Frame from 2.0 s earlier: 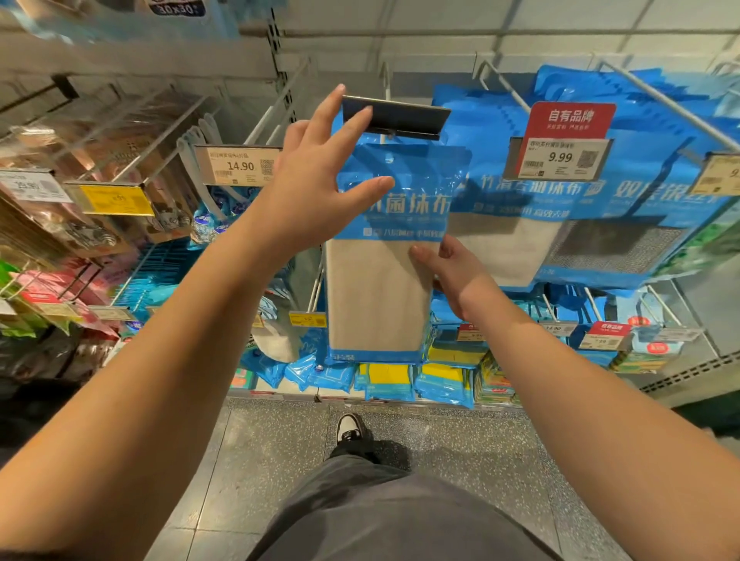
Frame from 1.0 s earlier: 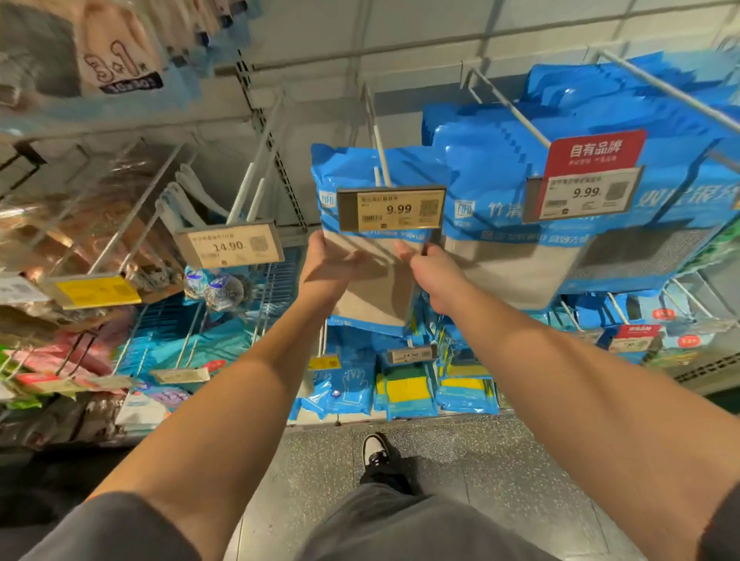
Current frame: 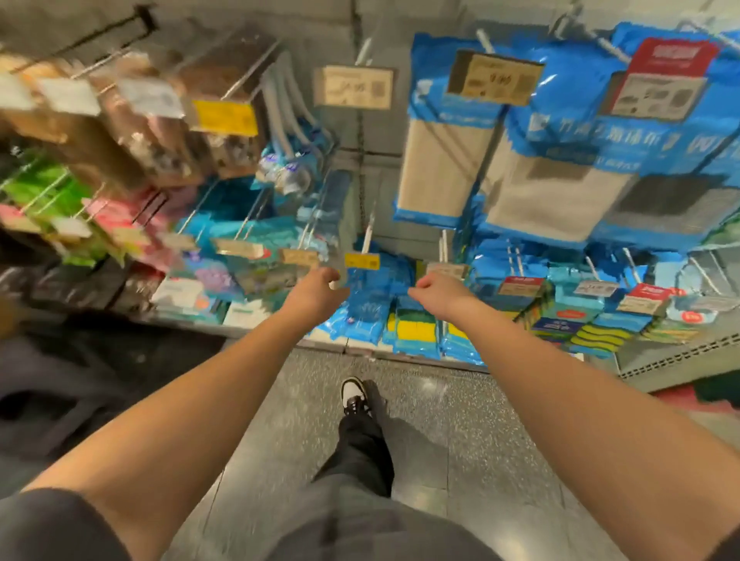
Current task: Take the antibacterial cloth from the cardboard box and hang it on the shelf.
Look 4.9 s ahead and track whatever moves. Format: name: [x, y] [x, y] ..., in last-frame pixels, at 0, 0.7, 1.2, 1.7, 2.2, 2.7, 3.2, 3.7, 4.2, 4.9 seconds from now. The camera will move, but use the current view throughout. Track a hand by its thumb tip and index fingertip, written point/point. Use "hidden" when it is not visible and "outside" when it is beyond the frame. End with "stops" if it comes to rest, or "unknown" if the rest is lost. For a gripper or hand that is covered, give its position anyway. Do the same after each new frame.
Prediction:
blue antibacterial cloth pack: hidden outside outside outside outside outside outside outside outside [291, 517]
blue antibacterial cloth pack: hidden hidden hidden hidden hidden outside outside outside outside [213, 444]
left hand: [348, 289]/[338, 278] outside outside outside outside outside outside outside outside [247, 430]/[281, 401]
right hand: [412, 289]/[420, 307] [39, 434]/[69, 406] outside outside outside outside outside outside outside [373, 468]/[381, 427]

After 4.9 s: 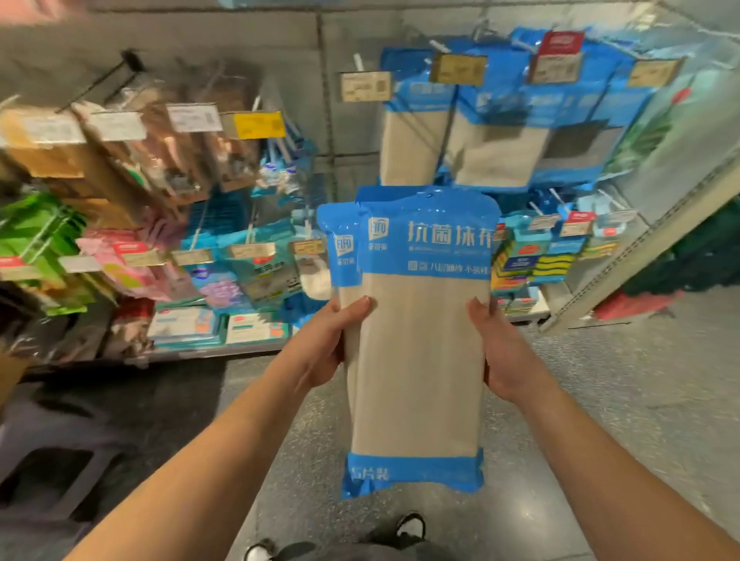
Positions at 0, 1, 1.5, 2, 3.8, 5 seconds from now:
blue antibacterial cloth pack: [421, 347] [506, 188] [489, 176] [472, 164] [428, 39] [428, 39]
blue antibacterial cloth pack: [347, 330] [388, 221] [399, 167] [401, 144] [405, 130] [436, 162]
hinged 9.99 price tag holder: [459, 69] [459, 69] [459, 69] [459, 60] [464, 39] [461, 43]
left hand: [374, 307]/[380, 298] [404, 204]/[391, 198] [454, 160]/[448, 146] [452, 135]/[442, 121] [447, 121]/[434, 107] [452, 110]/[444, 51]
right hand: [465, 300]/[457, 287] [518, 185]/[519, 182] unknown

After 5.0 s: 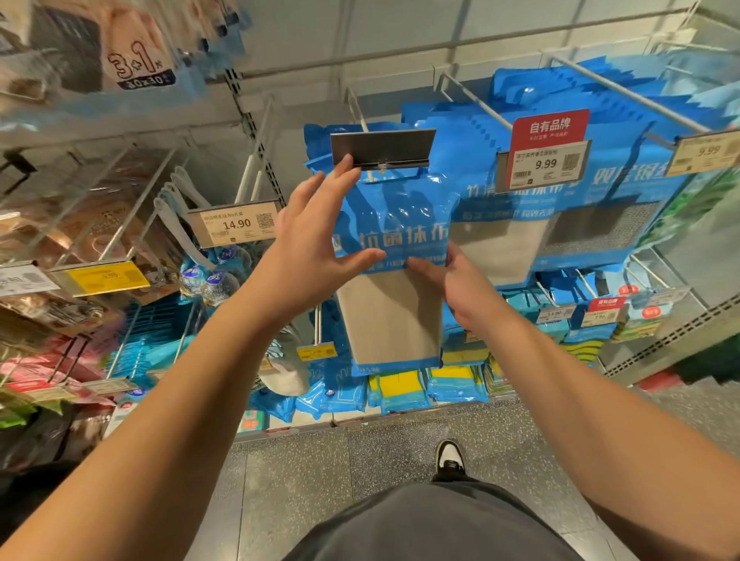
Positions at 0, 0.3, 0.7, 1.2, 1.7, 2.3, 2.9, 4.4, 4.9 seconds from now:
blue antibacterial cloth pack: [391, 275] [385, 278] [370, 248] [362, 243] [367, 225] [379, 208] stops
hinged 9.99 price tag holder: [383, 148] [383, 151] [384, 184] [384, 184] [384, 184] [384, 184] hidden hidden hidden
left hand: [378, 252]/[355, 166] [377, 253]/[353, 177] [351, 267]/[324, 243] unknown
right hand: [404, 261]/[410, 241] [398, 248]/[405, 234] [383, 225]/[405, 215] [386, 220]/[413, 223] [380, 254]/[391, 242] [349, 458]/[357, 424] outside outside outside

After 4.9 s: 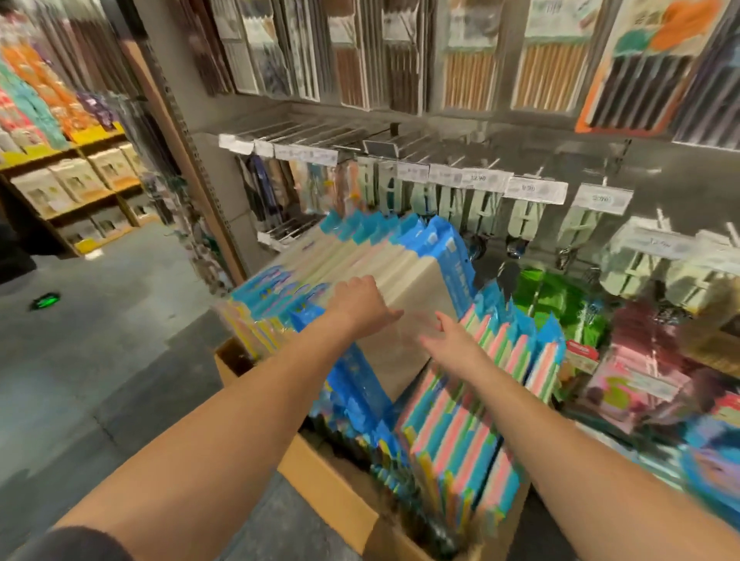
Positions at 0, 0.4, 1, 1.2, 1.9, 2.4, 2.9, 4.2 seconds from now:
blue antibacterial cloth pack: [399, 330] [413, 330] [404, 330] [405, 329] [395, 273] [532, 425] outside hidden
blue antibacterial cloth pack: hidden hidden [408, 282] [415, 280] hidden hidden outside hidden
left hand: [401, 308]/[366, 290] [426, 321]/[381, 292] [413, 318]/[378, 293] [423, 322]/[392, 298] [398, 275]/[361, 263] [552, 503]/[493, 453] outside unknown
right hand: [416, 337]/[435, 315] [425, 346]/[438, 316] [414, 334]/[431, 313] [420, 330]/[436, 316] [463, 271]/[470, 270] [643, 419]/[583, 400] outside unknown

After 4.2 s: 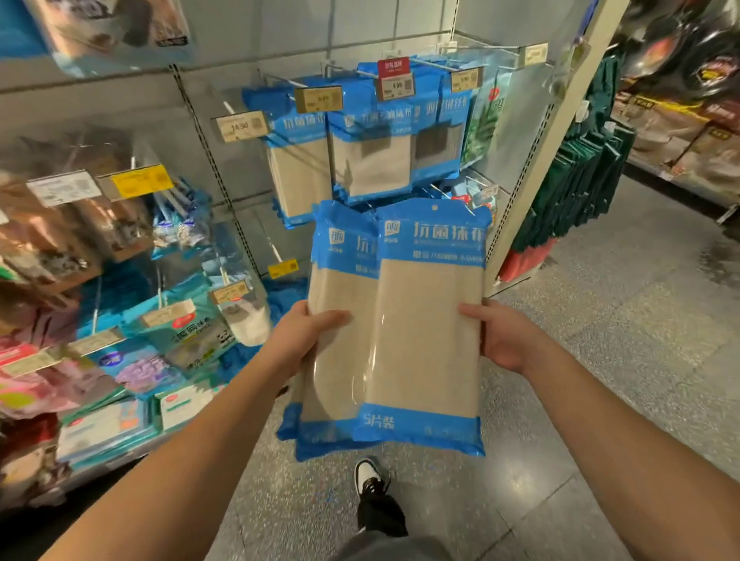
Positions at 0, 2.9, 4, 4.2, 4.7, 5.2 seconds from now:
blue antibacterial cloth pack: [425, 326] [338, 146] [308, 132] stops
blue antibacterial cloth pack: [345, 330] [308, 154] [312, 183] [315, 206] [330, 233] [374, 219]
blue antibacterial cloth pack: [306, 341] [300, 133] [302, 157] [299, 186] [288, 227] [297, 234]
hinged 9.99 price tag holder: [319, 99] [326, 72] [320, 98] stops
left hand: [350, 318]/[339, 312] [304, 153]/[299, 132] [304, 183]/[301, 158] [311, 213]/[299, 197] [325, 221]/[300, 228] [300, 231]/[285, 235]
right hand: [455, 308]/[450, 300] [370, 179]/[373, 172] [377, 183]/[372, 176] [390, 186]/[372, 198] [350, 205]/[352, 203] [381, 198]/[386, 190]

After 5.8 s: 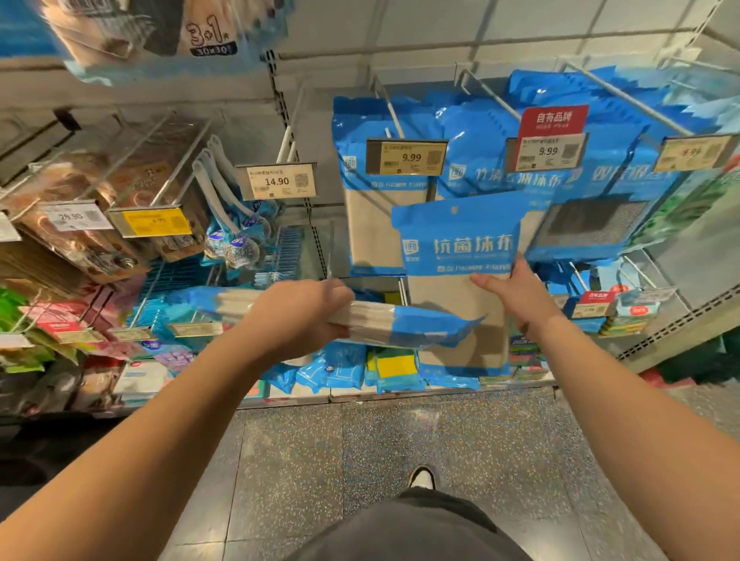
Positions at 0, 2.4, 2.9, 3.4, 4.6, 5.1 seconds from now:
blue antibacterial cloth pack: [462, 289] hidden [397, 196] [416, 171] stops
blue antibacterial cloth pack: [330, 316] [371, 217] [357, 214] [385, 224] [400, 244] [400, 246]
hinged 9.99 price tag holder: [406, 157] [412, 126] [408, 125] [412, 123] [409, 125] [405, 139]
left hand: [355, 328]/[348, 305] [374, 224]/[356, 207] [367, 227]/[353, 212] [381, 229]/[354, 217] [416, 207]/[390, 140] [404, 220]/[383, 169]

